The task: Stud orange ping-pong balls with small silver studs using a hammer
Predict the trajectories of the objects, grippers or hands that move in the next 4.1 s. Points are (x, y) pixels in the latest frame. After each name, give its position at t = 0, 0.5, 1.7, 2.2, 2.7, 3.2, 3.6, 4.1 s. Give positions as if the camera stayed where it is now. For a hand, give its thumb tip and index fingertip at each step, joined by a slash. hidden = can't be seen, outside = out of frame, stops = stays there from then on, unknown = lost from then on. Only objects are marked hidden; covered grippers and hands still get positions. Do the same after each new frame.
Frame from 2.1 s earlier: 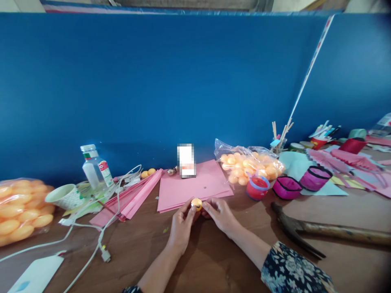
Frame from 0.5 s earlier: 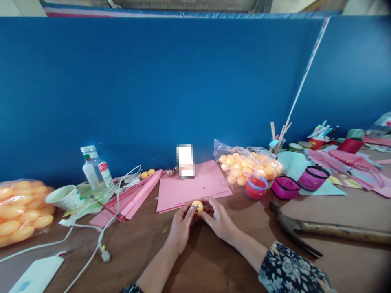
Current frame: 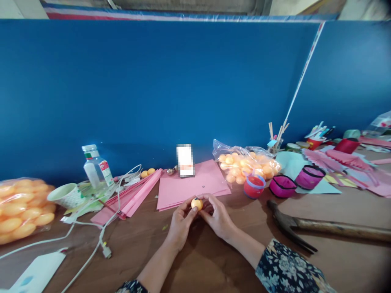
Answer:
single small silver stud: (203, 186) (203, 186) hidden (204, 199) (200, 202) (201, 201) hidden hidden
right hand: (201, 210)/(200, 200) (203, 210)/(202, 196) (206, 190)/(203, 192) (207, 198)/(208, 201) (203, 201)/(204, 202) stops

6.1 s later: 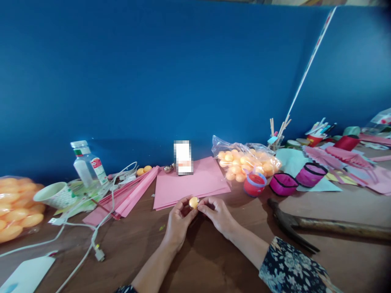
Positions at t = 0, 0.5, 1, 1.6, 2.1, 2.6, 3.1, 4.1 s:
right hand: (199, 206)/(199, 210) (199, 207)/(199, 209) (199, 207)/(200, 210) (199, 207)/(201, 209) (199, 206)/(201, 209) (199, 207)/(201, 210) (200, 203)/(202, 206) (202, 201)/(202, 201)

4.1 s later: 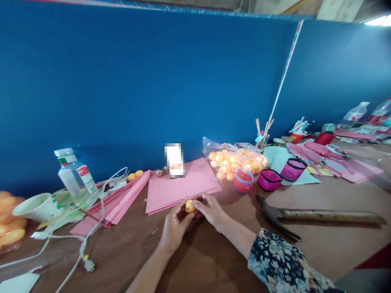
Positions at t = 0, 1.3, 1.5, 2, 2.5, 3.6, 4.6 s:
red cup with blue rim: (243, 181) (243, 181) (243, 181) (243, 181) (244, 179) (200, 180) (241, 179)
right hand: (193, 201)/(194, 202) (192, 204)/(191, 203) (193, 204)/(192, 205) (220, 199)/(219, 189) (239, 180)/(245, 172) (199, 183)/(195, 181) (239, 179)/(241, 168)

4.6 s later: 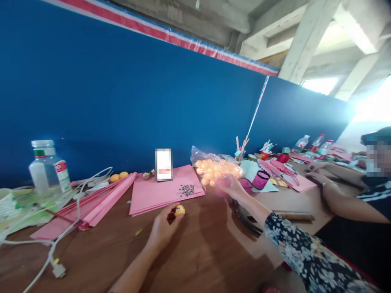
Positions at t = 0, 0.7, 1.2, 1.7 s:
right hand: (221, 185)/(223, 175) (181, 172)/(180, 173) (175, 170)/(175, 168) (175, 169)/(171, 165)

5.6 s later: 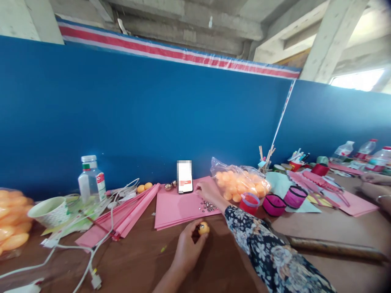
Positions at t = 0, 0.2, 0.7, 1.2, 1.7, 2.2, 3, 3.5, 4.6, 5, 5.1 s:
orange ping-pong ball with silver studs: (204, 229) (198, 222) stops
left hand: (204, 231)/(203, 219) (201, 226)/(197, 214) (200, 225)/(195, 214) (201, 226)/(195, 216) (200, 227)/(195, 217) (200, 227)/(195, 218) (196, 229)/(196, 214) (195, 229)/(197, 215) (195, 230)/(197, 214) (198, 228)/(193, 212) (199, 227)/(193, 212)
right hand: (195, 190)/(195, 191) (199, 200)/(197, 201) (202, 223)/(203, 225) (201, 223)/(202, 227) (201, 223)/(202, 228) (201, 223)/(202, 229) (201, 223)/(202, 228) (201, 224)/(202, 230) (200, 224)/(202, 230) (203, 220)/(202, 222) (203, 222)/(201, 219)

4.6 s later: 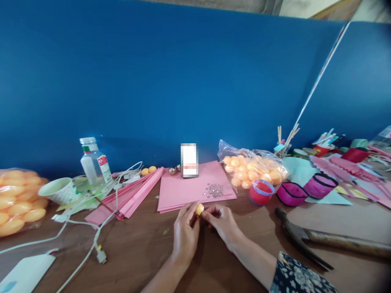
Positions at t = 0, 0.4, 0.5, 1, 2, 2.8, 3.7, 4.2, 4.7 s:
left hand: (197, 217)/(200, 202) (201, 215)/(196, 199) (201, 215)/(196, 199) (200, 211)/(199, 200) (201, 212)/(199, 200) (203, 215)/(199, 205) stops
right hand: (202, 212)/(205, 218) (206, 209)/(205, 210) (206, 210)/(205, 207) (203, 216)/(202, 205) (203, 216)/(204, 202) (205, 214)/(203, 205) (204, 216)/(205, 209) (206, 213)/(205, 207) (207, 212)/(202, 205)

